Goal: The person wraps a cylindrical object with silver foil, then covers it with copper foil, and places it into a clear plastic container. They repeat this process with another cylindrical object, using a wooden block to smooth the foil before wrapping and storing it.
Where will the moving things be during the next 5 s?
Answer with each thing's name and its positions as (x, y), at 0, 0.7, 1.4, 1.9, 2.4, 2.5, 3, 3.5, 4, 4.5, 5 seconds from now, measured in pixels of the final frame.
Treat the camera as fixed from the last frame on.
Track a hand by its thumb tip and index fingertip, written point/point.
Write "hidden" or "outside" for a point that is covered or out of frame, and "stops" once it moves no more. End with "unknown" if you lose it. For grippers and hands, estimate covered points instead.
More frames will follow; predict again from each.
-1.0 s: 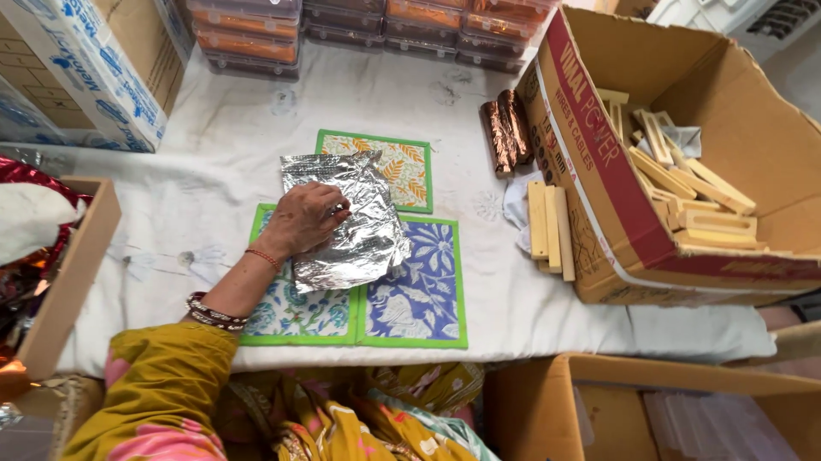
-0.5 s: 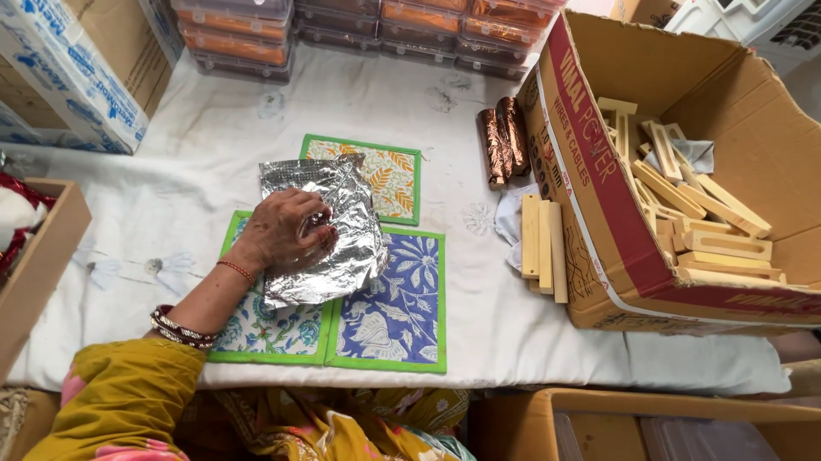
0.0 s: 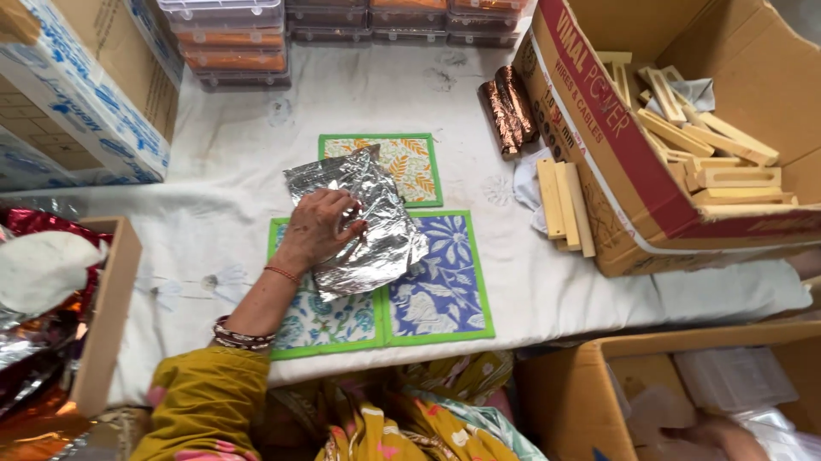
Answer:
silver foil sheet: (355, 223) (357, 231) (316, 238) (318, 227) (332, 241) (332, 237) (332, 244) stops
clear plastic hinged container: hidden (693, 431) (687, 429) (496, 231) (349, 146) (345, 149) (362, 146) (353, 155) stops
left hand: (363, 228)/(355, 211) (366, 221)/(361, 207) (361, 228)/(363, 218) (359, 208)/(362, 203) (313, 171)/(319, 156) (317, 169)/(316, 157) (335, 183)/(313, 159) (339, 191)/(317, 164) (334, 194)/(317, 170) stops

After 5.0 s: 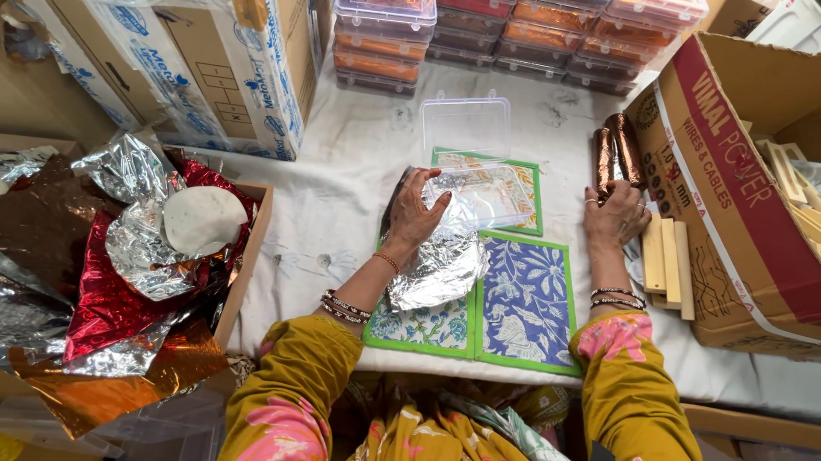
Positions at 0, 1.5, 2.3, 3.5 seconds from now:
copper foil-wrapped cylinder: (604, 164) (552, 157) (488, 193) (489, 192)
right hand: (592, 192)/(610, 185) (593, 176)/(583, 175) (537, 183)/(519, 185) (518, 202)/(522, 183)

